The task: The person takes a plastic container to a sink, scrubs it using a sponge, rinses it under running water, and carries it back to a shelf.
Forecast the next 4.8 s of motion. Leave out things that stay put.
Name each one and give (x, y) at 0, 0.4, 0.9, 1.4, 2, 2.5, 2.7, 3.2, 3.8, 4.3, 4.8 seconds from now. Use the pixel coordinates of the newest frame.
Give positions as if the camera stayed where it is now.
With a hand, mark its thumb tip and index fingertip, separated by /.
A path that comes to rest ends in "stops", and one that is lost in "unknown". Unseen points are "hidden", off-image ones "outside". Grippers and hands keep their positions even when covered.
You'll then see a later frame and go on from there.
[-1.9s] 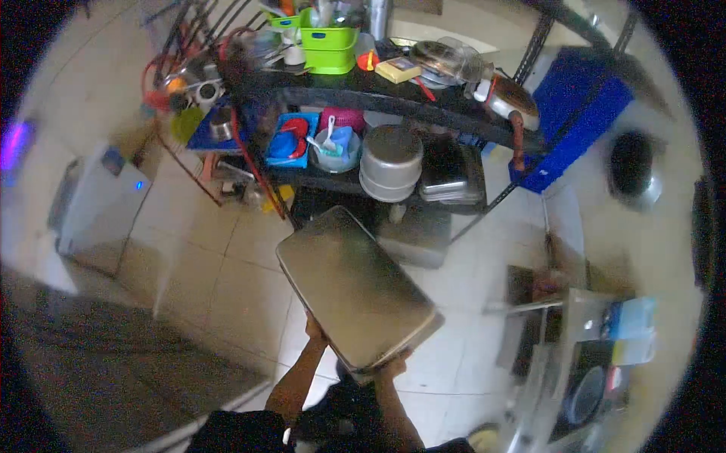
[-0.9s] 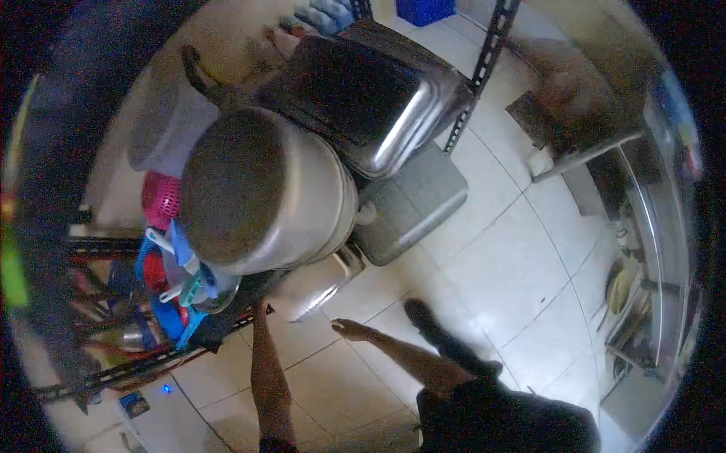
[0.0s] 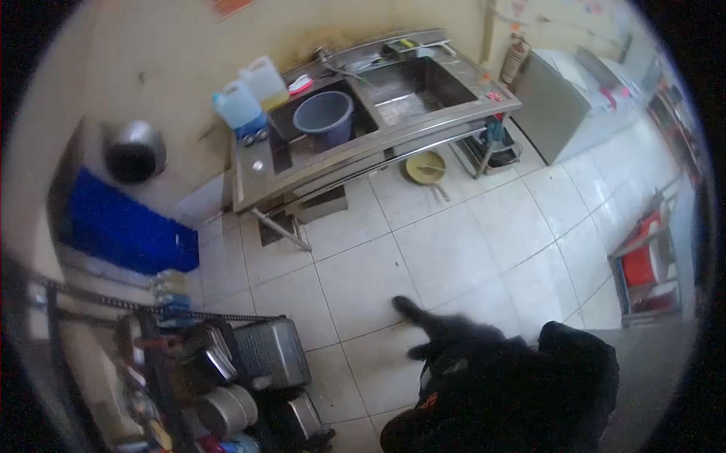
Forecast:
gray rectangular plastic container: (499, 147) (499, 147) (499, 147) (499, 147) (484, 139) (514, 144) (557, 139) (486, 51) (414, 101) (409, 108) (409, 108)
faucet spout with green tip: (346, 72) (346, 72) (346, 72) (346, 72) (346, 72) (346, 72) (346, 72) (346, 72) (346, 72) (349, 72) (334, 84)
left hand: (360, 388)/(360, 393) (358, 287)/(357, 292) (440, 130)/(439, 133) (453, 81)/(448, 81) (510, 119)/(505, 108) (513, 114)/(507, 103) (516, 102)/(510, 93) (448, 79)/(444, 76) (381, 91)/(380, 93) (366, 68)/(364, 73) (338, 91)/(335, 94)
right hand: (508, 338)/(512, 338) (529, 254)/(532, 254) (530, 198)/(529, 199) (537, 175)/(535, 181) (510, 143)/(514, 147) (536, 138)/(536, 143) (577, 141)/(574, 145) (537, 48)/(541, 51) (430, 97)/(432, 103) (427, 98)/(428, 103) (403, 36)/(405, 31)

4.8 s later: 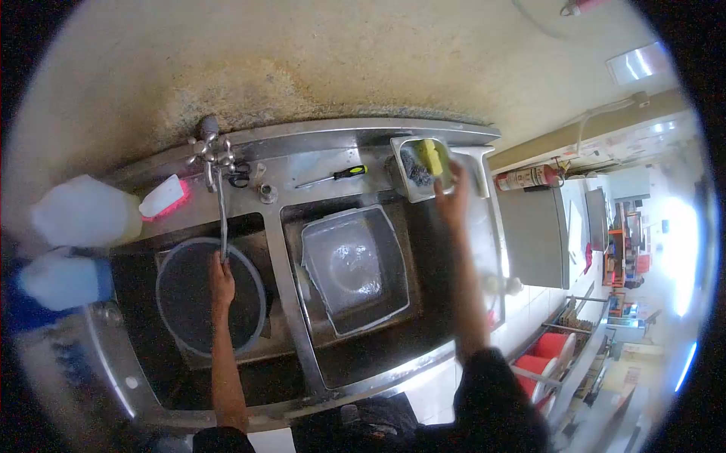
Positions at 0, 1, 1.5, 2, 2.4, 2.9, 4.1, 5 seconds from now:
yellow-green sponge with scouring pad: (430, 157) (429, 166) (402, 264) (426, 276) (404, 263) (371, 286) (353, 258) (346, 246)
steel wool scourer: (416, 170) (421, 174) (367, 269) (406, 194) (410, 181) (415, 168) stops
left hand: (229, 259)/(222, 253) (292, 316)/(287, 307) (380, 266)/(365, 257) (457, 200)/(436, 181) (405, 274)/(387, 266) (370, 283)/(353, 276) (369, 314)/(350, 301) (311, 232)/(306, 218)
right hand: (435, 177)/(446, 163) (420, 176)/(424, 150) (397, 273)/(403, 258) (423, 263)/(421, 257) (407, 260)/(401, 256) (380, 274)/(376, 269) (351, 266)/(357, 247) (337, 254)/(337, 242)

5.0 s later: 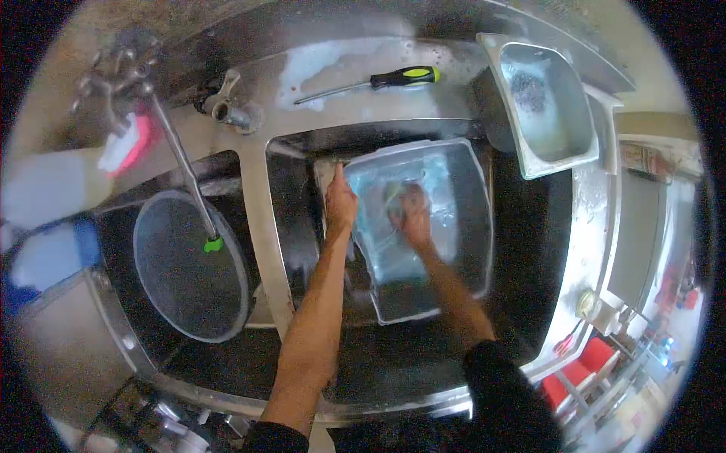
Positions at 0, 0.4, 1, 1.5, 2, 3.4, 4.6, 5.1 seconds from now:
gray rectangular plastic container: (420, 230) (425, 227) (426, 232) (429, 236) (422, 254) (430, 251) (433, 244) (413, 255)
yellow-green sponge with scouring pad: (399, 203) (389, 191) (435, 214) (416, 196) (448, 240) (391, 288) (468, 264) (463, 239)
left hand: (345, 176)/(338, 154) (356, 191)/(346, 165) (358, 205)/(350, 181) (357, 218)/(348, 199) (364, 206)/(348, 190) (362, 206)/(351, 193) (362, 222)/(346, 207) (351, 290)/(326, 282)
right hand: (386, 211)/(387, 193) (377, 203)/(376, 186) (423, 208)/(433, 189) (414, 202)/(423, 184) (459, 239)/(454, 226) (392, 292)/(400, 283) (464, 295)/(464, 282) (449, 243)/(469, 236)

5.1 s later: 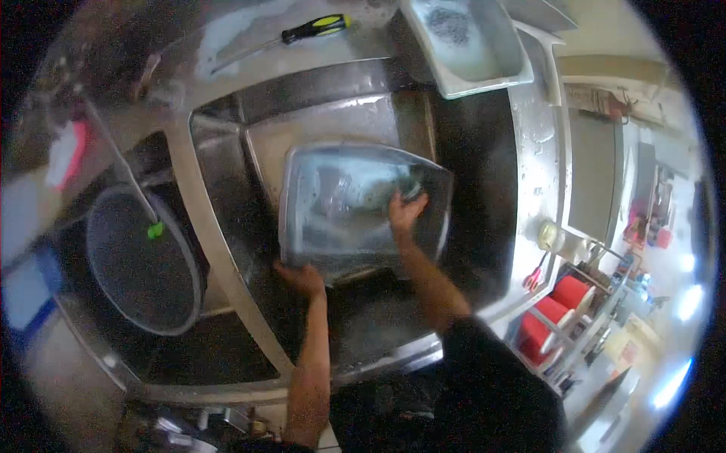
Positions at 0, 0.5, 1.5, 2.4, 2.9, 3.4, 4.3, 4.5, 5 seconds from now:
gray rectangular plastic container: (361, 210) (370, 208) (384, 185) (387, 195) (382, 201) (386, 201) (390, 193) (383, 202) (384, 192)
yellow-green sponge with scouring pad: (407, 185) (358, 178) (346, 147) (321, 239) (365, 269) (401, 250) (421, 135) (412, 190) (382, 212)
left hand: (303, 252)/(277, 249) (351, 153)/(344, 139) (322, 151)/(314, 146) (328, 170)/(322, 158) (321, 179)/(318, 168) (322, 183)/(316, 173) (331, 201)/(325, 184) (324, 194)/(318, 176) (327, 201)/(321, 187)
right hand: (394, 190)/(413, 181) (359, 186)/(369, 162) (339, 151)/(356, 134) (314, 254)/(318, 234) (358, 271)/(357, 256) (384, 267)/(393, 256) (434, 137)/(424, 135) (420, 180)/(420, 171) (370, 190)/(379, 172)

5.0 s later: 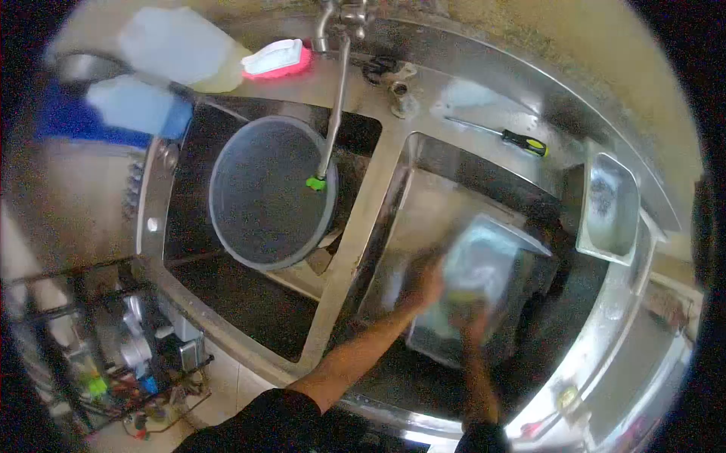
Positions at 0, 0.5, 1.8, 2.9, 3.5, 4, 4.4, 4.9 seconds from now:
gray rectangular plastic container: (482, 289) (492, 290) (489, 287) (492, 276) (486, 279) (495, 280) (495, 274) (460, 285)
yellow-green sponge with scouring pad: (465, 304) (514, 268) (483, 262) (517, 237) (470, 267) (466, 312) (506, 293) (477, 268)
left hand: (438, 266)/(441, 253) (448, 263)/(448, 251) (444, 263)/(441, 249) (444, 255)/(443, 248) (438, 257)/(435, 246) (444, 254)/(437, 241) (446, 255)/(439, 243) (409, 250)/(403, 238)
right hand: (469, 282)/(485, 272) (504, 265)/(502, 259) (472, 272)/(483, 256) (505, 228)/(513, 225) (455, 270)/(456, 266) (466, 323)/(468, 315) (510, 282)/(515, 274) (468, 282)/(475, 262)

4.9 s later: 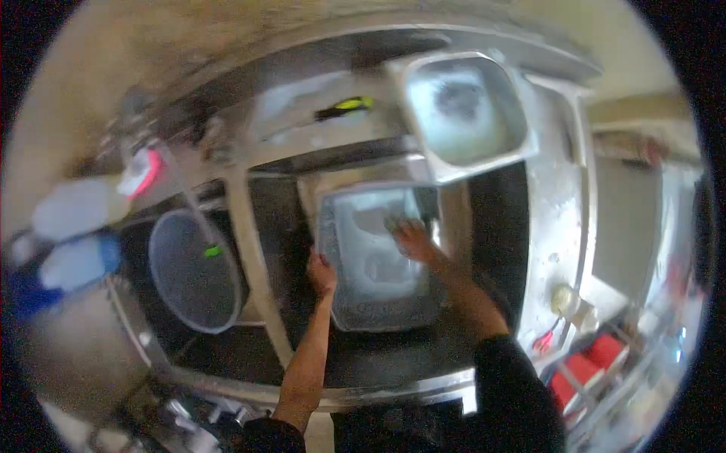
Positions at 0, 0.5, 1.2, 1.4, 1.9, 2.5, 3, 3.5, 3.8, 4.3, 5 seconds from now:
gray rectangular plastic container: (380, 257) (327, 313) (370, 275) (376, 263) (387, 280) (351, 266) (360, 251) (369, 248) (380, 241) (369, 241) (380, 240)
faucet spout with green tip: (188, 198) (192, 179) (217, 172) stops
yellow-green sponge with scouring pad: (400, 226) (455, 203) (460, 274) (477, 285) (466, 261) (463, 113) (511, 160) (538, 182) (485, 95) (507, 119) (470, 122)
steel wool scourer: (457, 101) (457, 101) (457, 101) (457, 101) (457, 101) (439, 124) (409, 164) (346, 212) (346, 212) (346, 212) (376, 195)
left hand: (326, 249)/(318, 240) (200, 208)/(184, 206) (422, 286)/(400, 262) (454, 285)/(429, 265) (428, 320)/(413, 269) (325, 303)/(322, 299) (326, 266)/(325, 264) (326, 267)/(320, 263) (333, 267)/(327, 265) (320, 264)/(324, 262) (329, 263)/(330, 259)
right hand: (400, 243)/(395, 223) (428, 252)/(444, 204) (446, 275)/(467, 256) (476, 277)/(492, 262) (470, 265)/(479, 244) (442, 121)/(417, 99) (428, 209)/(454, 138) (475, 215)/(549, 144) (430, 87)/(459, 42) (463, 61)/(512, 19) (374, 223)/(363, 198)

